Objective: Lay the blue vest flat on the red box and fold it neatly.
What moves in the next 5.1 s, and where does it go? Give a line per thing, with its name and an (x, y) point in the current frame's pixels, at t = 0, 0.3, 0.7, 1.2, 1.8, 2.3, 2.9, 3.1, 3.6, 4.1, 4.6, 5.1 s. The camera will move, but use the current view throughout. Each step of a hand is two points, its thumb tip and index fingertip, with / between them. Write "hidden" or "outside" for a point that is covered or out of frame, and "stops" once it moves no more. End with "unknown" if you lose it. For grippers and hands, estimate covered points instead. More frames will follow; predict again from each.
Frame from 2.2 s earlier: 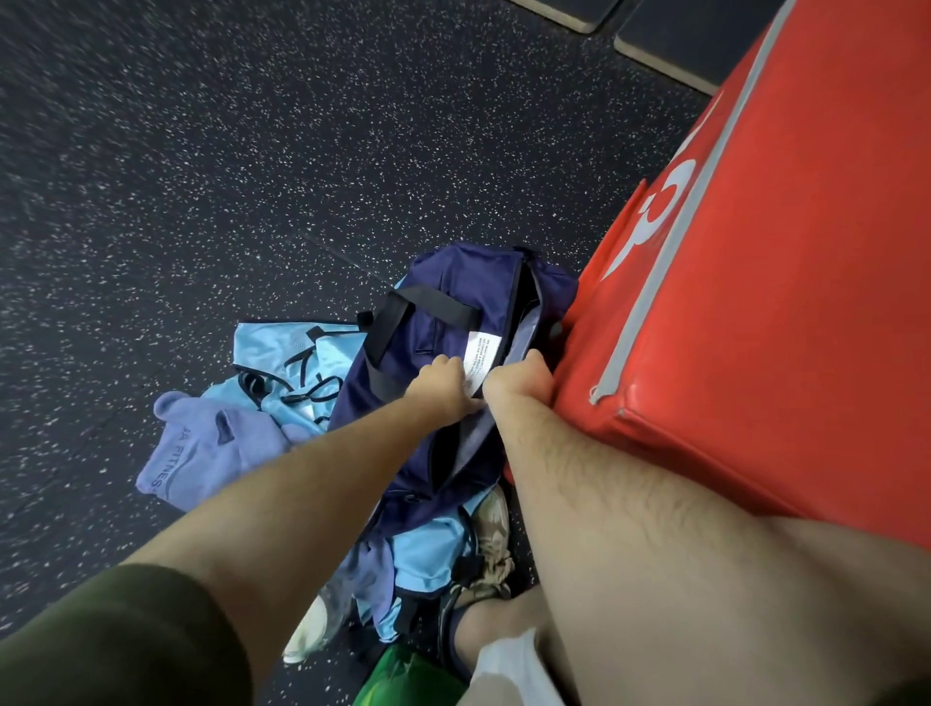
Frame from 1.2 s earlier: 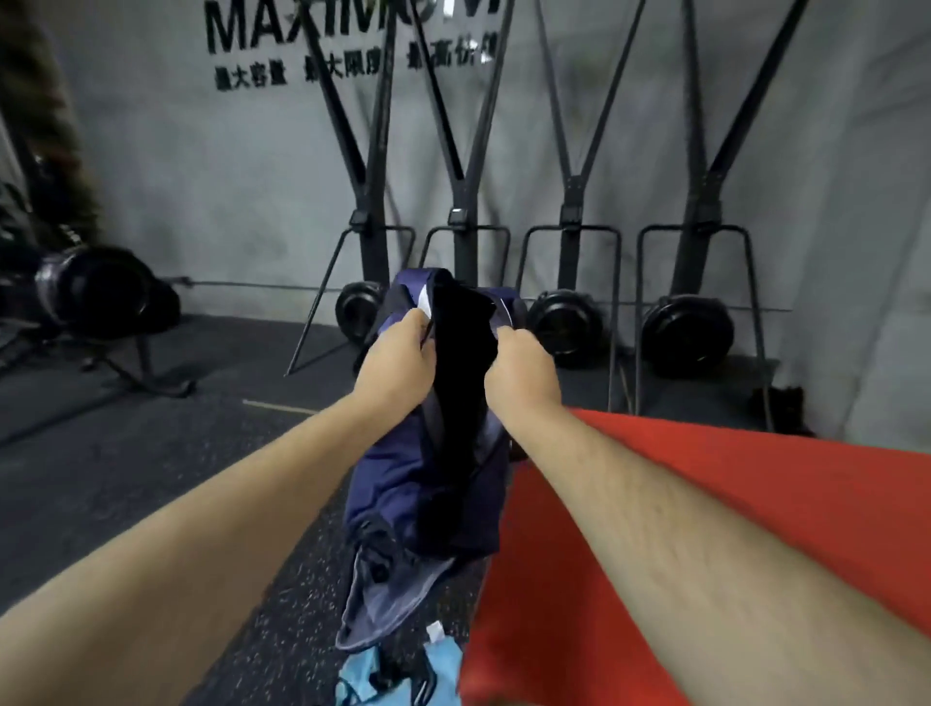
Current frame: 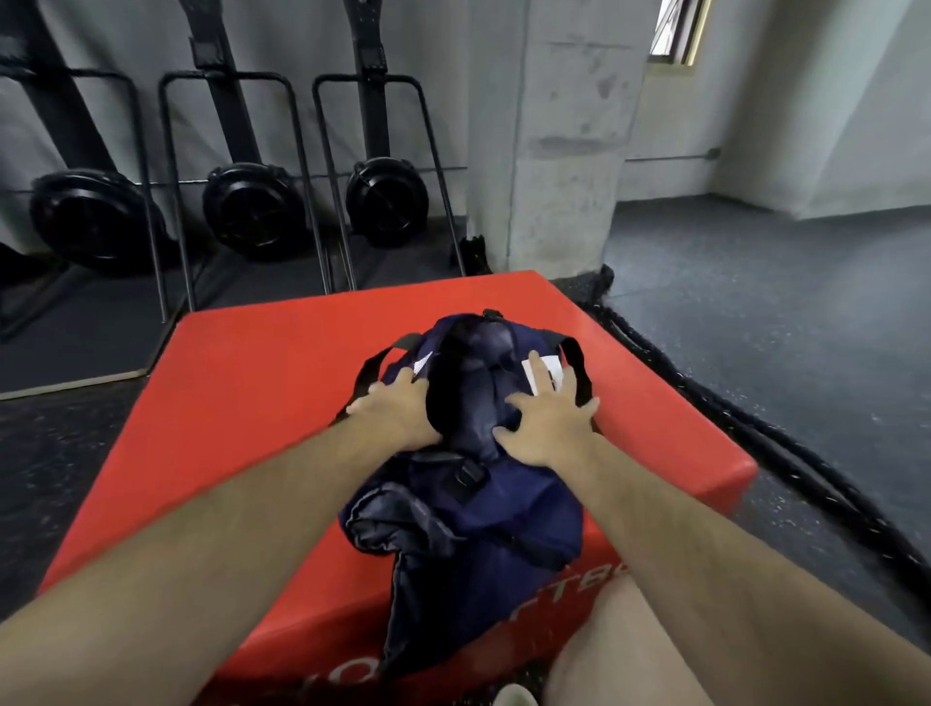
navy duffel bag: (468, 459) (457, 461) (529, 417) (604, 424) (688, 425) (332, 399) stops
left hand: (441, 435)/(427, 395) (381, 413)/(383, 381) (459, 390)/(466, 355) (556, 409)/(529, 359) (633, 404)/(617, 373) (390, 376)/(379, 389) outside outside outside outside outside outside
right hand: (497, 433)/(505, 412) (522, 461)/(526, 428) (591, 382)/(588, 337) (537, 467)/(563, 421) (634, 425)/(648, 405) (418, 380)/(415, 363) outside outside outside outside outside outside

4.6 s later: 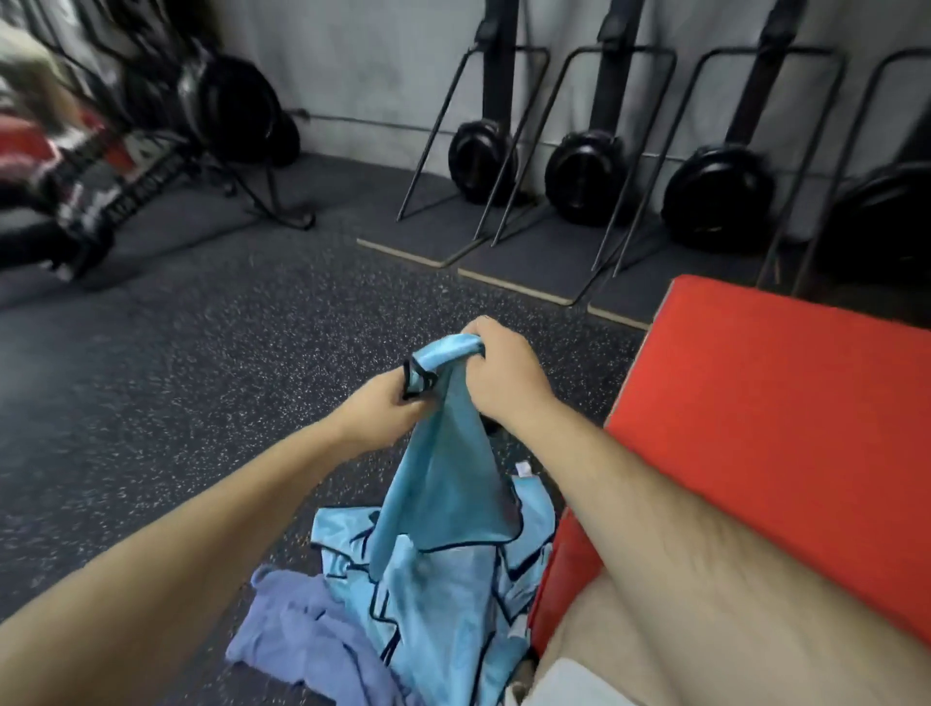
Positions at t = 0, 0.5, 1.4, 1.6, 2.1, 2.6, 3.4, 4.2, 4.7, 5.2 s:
light blue vest with black trim: (448, 473) (908, 281) (912, 522) (882, 518) (901, 522) outside outside outside (930, 492) outside
left hand: (438, 395)/(443, 383) (854, 108)/(903, 86) (904, 447)/(903, 456) (896, 397)/(894, 404) (896, 396)/(894, 395) outside outside (924, 432)/(919, 419) (871, 404)/(863, 402) outside
right hand: (485, 362)/(460, 349) (897, 125)/(909, 85) outside outside outside outside outside outside outside outside

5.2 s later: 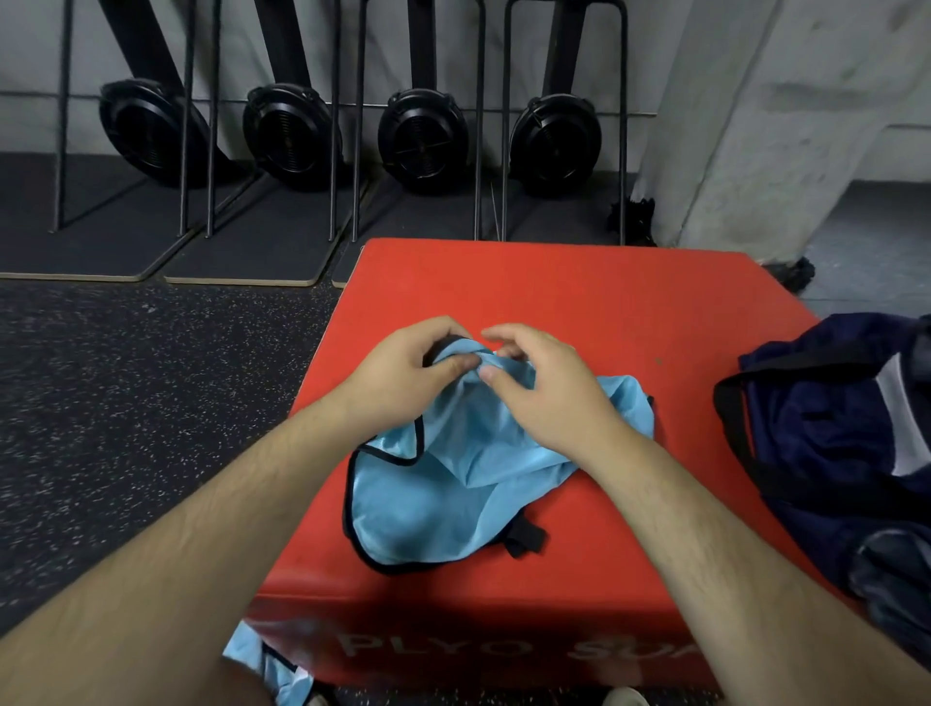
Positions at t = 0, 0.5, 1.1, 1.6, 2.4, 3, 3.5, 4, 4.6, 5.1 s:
light blue vest with black trim: (465, 454) (469, 461) (471, 452) (473, 449) (541, 403) (512, 302) (501, 279) (474, 276) (452, 327) (460, 320)
left hand: (474, 356)/(480, 353) (464, 394)/(487, 362) (475, 331)/(490, 337) (482, 346)/(478, 350) (457, 388)/(451, 375) (347, 7)/(293, 32) outside outside outside (187, 107)/(204, 23)
right hand: (482, 366)/(476, 334) (524, 349)/(505, 341) (492, 347)/(507, 348) (530, 326)/(520, 296) (629, 238)/(615, 237) (766, 67)/(766, 63) outside outside (860, 32)/(784, 66) (801, 136)/(781, 110)

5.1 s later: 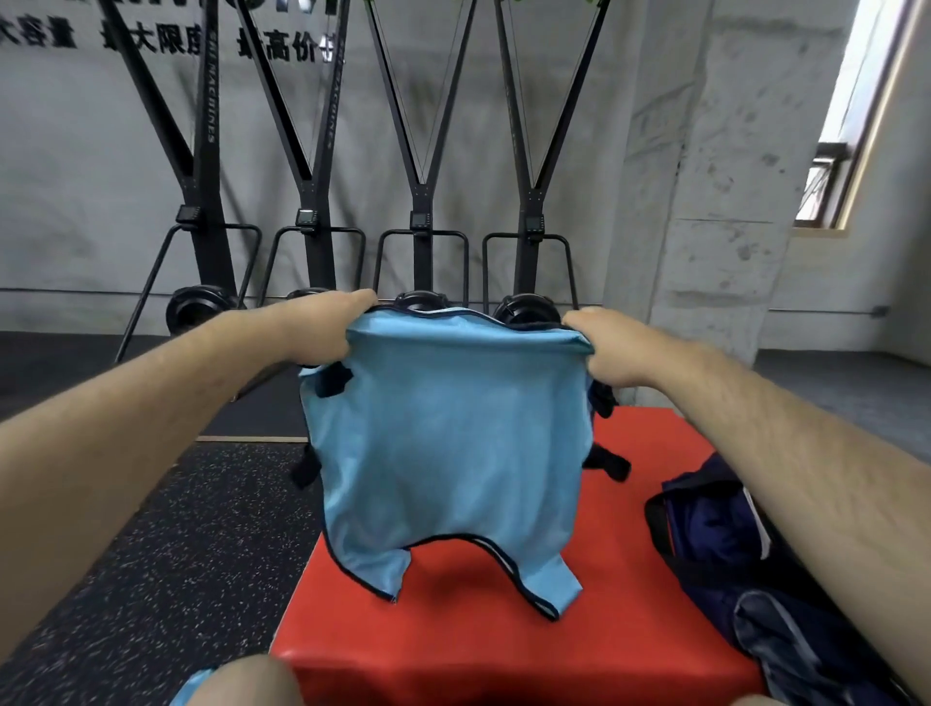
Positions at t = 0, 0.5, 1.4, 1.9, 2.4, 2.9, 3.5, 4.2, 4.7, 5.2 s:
light blue vest with black trim: (454, 437) (475, 431) (471, 383) (474, 494) (476, 465) (477, 486) (473, 520) (476, 532) (472, 522) (473, 519)
left hand: (344, 350)/(357, 322) (342, 335)/(349, 312) (358, 326)/(370, 311) (387, 531)/(414, 504) (407, 498)/(426, 475) (400, 540)/(411, 528) (379, 603)/(395, 594) (520, 594)/(506, 597) (569, 550)/(560, 531) (552, 510)/(551, 491)
right hand: (593, 357)/(578, 350) (580, 335)/(579, 340) (589, 344)/(572, 333) (563, 555)/(542, 524) (545, 515)/(529, 485) (556, 551)/(545, 538) (587, 598)/(567, 587) (586, 570)/(577, 565) (607, 531)/(599, 525) (565, 510)/(553, 483)

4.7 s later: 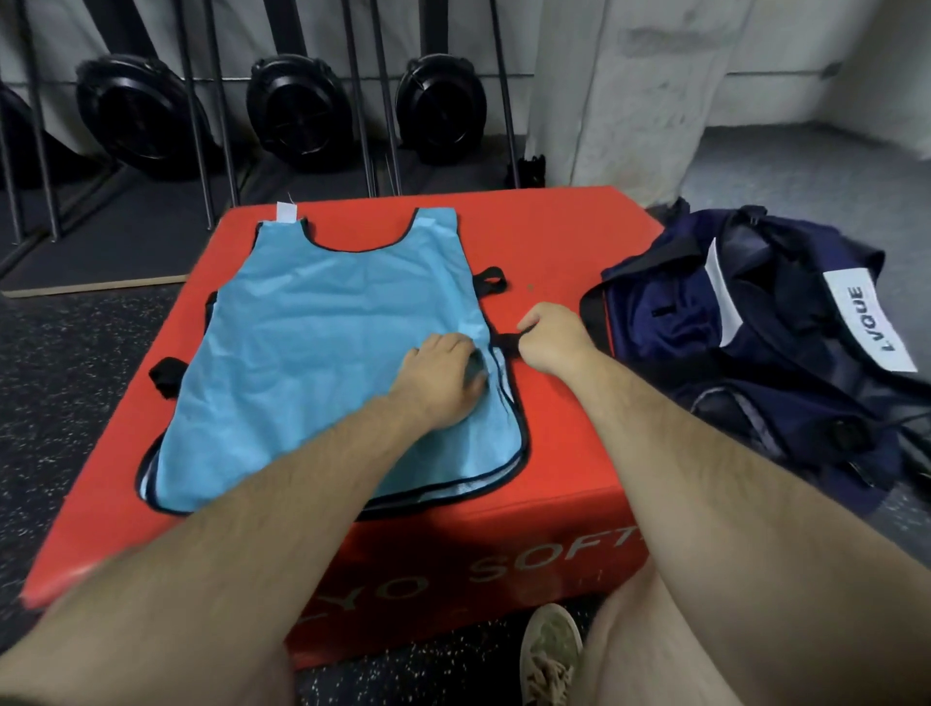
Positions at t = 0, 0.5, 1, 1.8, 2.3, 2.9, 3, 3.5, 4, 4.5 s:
light blue vest with black trim: (342, 357) (348, 352) (348, 352) (348, 352) (348, 352) (354, 348) (360, 351) (370, 355) (347, 359) (340, 362)
left hand: (484, 372)/(474, 349) (462, 324)/(461, 301) (465, 316)/(459, 286) (305, 309)/(301, 288) (197, 307)/(212, 288) (183, 314)/(191, 292) (164, 318)/(155, 302) (222, 326)/(225, 312) (174, 409)/(192, 381) (138, 406)/(162, 362)
right hand: (533, 341)/(523, 335) (478, 322)/(462, 289) (466, 293)/(472, 279) (350, 329)/(347, 288) (251, 322)/(243, 287) (221, 333)/(230, 308) (214, 338)/(223, 312) (234, 342)/(241, 313) (202, 420)/(211, 376) (184, 438)/(201, 392)

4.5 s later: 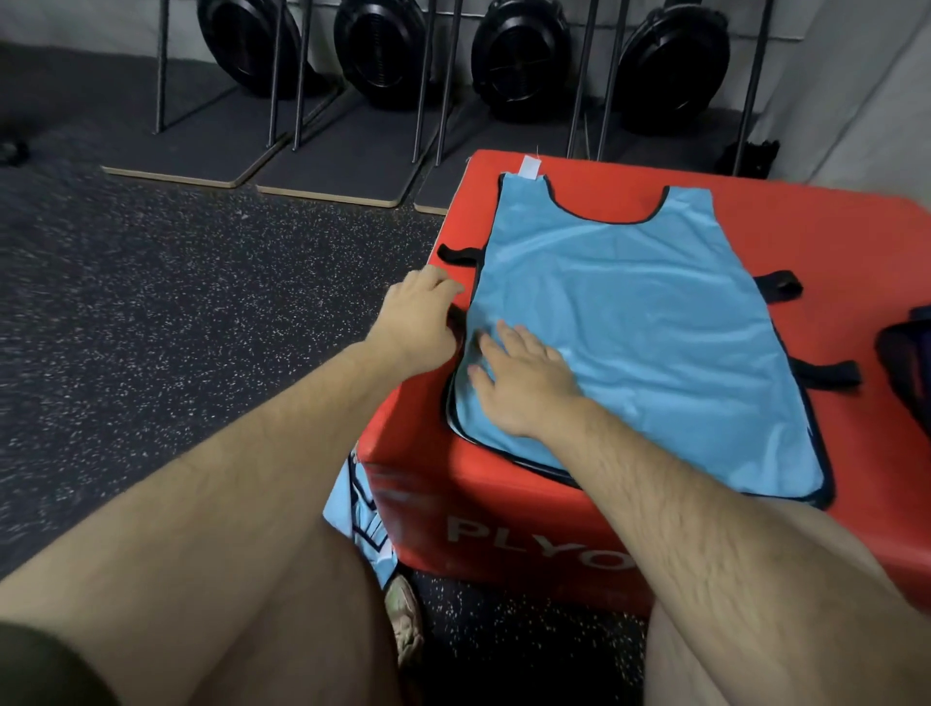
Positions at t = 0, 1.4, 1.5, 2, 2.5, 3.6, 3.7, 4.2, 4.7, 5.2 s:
light blue vest with black trim: (626, 335) (659, 369) (661, 368) (649, 351) (659, 340) (638, 361) (628, 356) (604, 358) (595, 358) (625, 311)
left hand: (442, 324)/(458, 289) (676, 522)/(644, 485) (669, 504)/(643, 489) (582, 460)/(601, 447) (506, 377)/(500, 372) (504, 217)/(486, 235) (508, 216)/(493, 230) (512, 244)/(504, 249) (509, 241)/(511, 227) (514, 178)/(504, 191)
right hand: (473, 363)/(482, 325) (681, 517)/(680, 488) (685, 524)/(682, 492) (768, 476)/(749, 462) (831, 452)/(827, 461) (858, 281)/(847, 292) (829, 265)/(820, 278) (738, 277)/(737, 281) (719, 273)/(715, 259) (804, 214)/(789, 212)

